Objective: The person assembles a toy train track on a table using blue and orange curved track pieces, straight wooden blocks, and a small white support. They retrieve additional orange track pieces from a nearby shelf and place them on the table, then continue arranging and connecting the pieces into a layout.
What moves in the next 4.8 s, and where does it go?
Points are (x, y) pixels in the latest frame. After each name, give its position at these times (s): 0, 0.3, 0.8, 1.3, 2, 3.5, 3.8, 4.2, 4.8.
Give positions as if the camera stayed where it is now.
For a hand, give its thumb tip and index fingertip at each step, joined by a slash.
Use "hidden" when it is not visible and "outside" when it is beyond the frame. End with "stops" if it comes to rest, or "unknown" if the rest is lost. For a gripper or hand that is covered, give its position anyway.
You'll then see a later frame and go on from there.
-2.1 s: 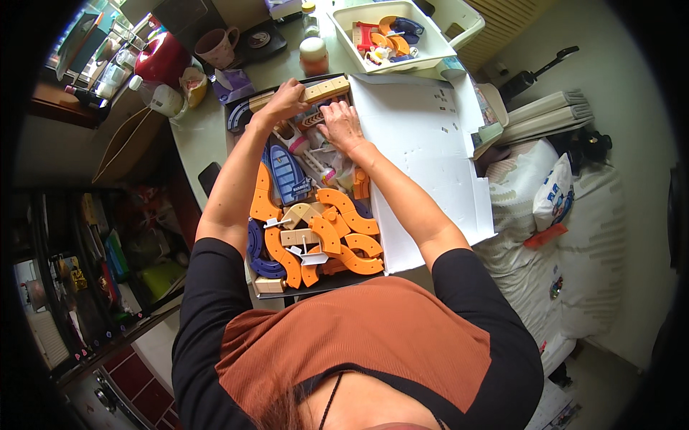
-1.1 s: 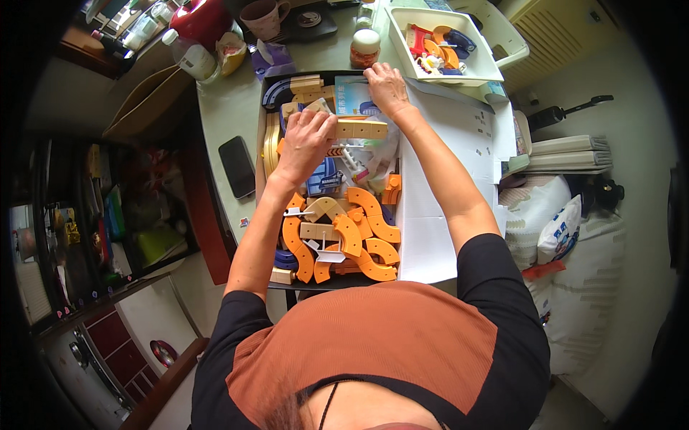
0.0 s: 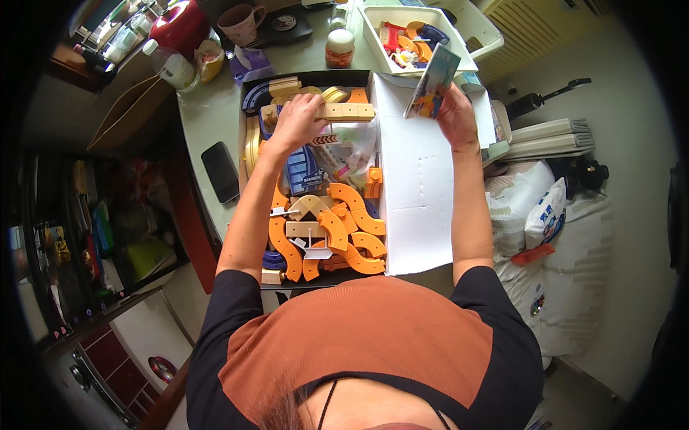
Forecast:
long straight wooden track with white sign: (328, 112) (303, 94) (263, 115) (297, 106) (329, 87) (328, 80) (324, 82) (320, 82) (324, 78)
blue picture booklet: (433, 82) (380, 154) (362, 188) stops
left hand: (326, 121)/(323, 103) (294, 107)/(285, 95) (259, 137)/(244, 131) (289, 124)/(277, 112) (316, 93)/(324, 74) (275, 89)/(277, 82) (296, 89)/(298, 80) (291, 87)/(293, 73) (313, 88)/(317, 70)
right hand: (445, 82)/(431, 75) (388, 143)/(385, 139) (331, 91)/(331, 78) (352, 75)/(351, 73) (368, 103)/(367, 90) (347, 88)/(335, 80) (362, 86)/(353, 74) (353, 87)/(345, 75) (341, 102)/(338, 98)

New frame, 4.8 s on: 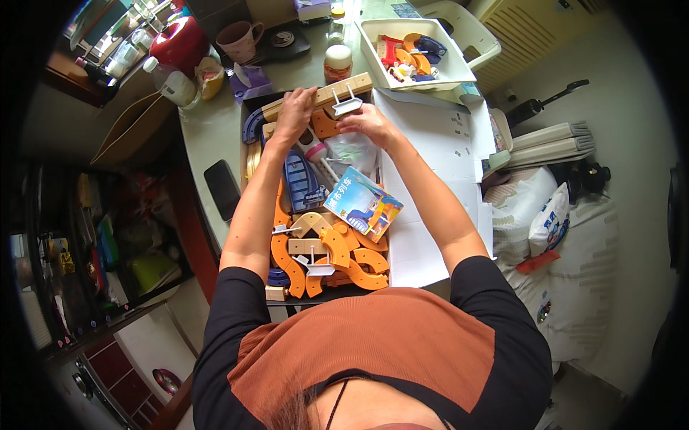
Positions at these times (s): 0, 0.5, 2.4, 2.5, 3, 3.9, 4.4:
orange curved track with white support: (415, 55) (415, 55) (372, 107) (350, 135) (337, 137) (294, 159) (291, 170)
orange S-shaped track: (280, 204) (280, 204) (280, 204) (280, 204) (280, 204) (272, 181) (259, 183)
right hand: (341, 119)/(337, 114) (367, 118)/(365, 105) (401, 133)/(401, 122) (382, 161)/(385, 149) (365, 154)/(372, 136) (312, 182)/(330, 165) (315, 191)/(328, 171)

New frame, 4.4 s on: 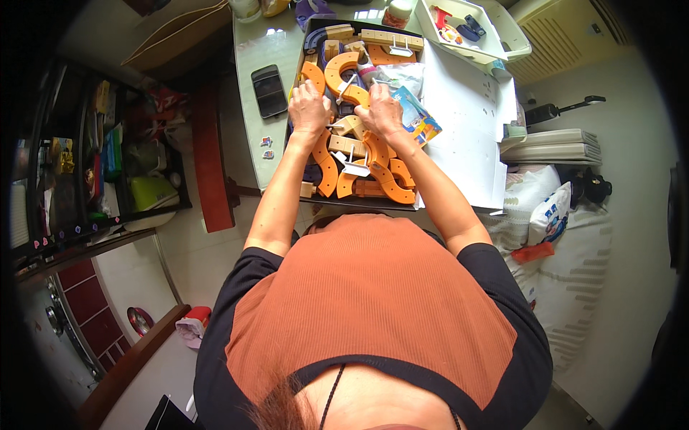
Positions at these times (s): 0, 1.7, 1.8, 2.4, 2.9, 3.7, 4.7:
orange curved track with white support: (346, 80) (356, 82) (359, 81) (357, 73) stops
orange S-shaped track: (312, 84) hidden hidden (321, 98) stops
dark blue curved track: (470, 29) (470, 29) (470, 29) (470, 29) (459, 30) (455, 30) (379, 63)
left hand: (324, 97)/(310, 84) (359, 82)/(355, 63) (363, 82)/(357, 61) (377, 111)/(383, 97) (364, 143)/(375, 128) (372, 141)/(378, 127) (381, 87)/(381, 72)
right hand: (358, 107)/(373, 94) (393, 89)/(393, 85) (400, 89)/(400, 86) (474, 53)/(474, 51) (459, 39)/(461, 16) (453, 36)/(456, 28) (399, 79)/(392, 67)

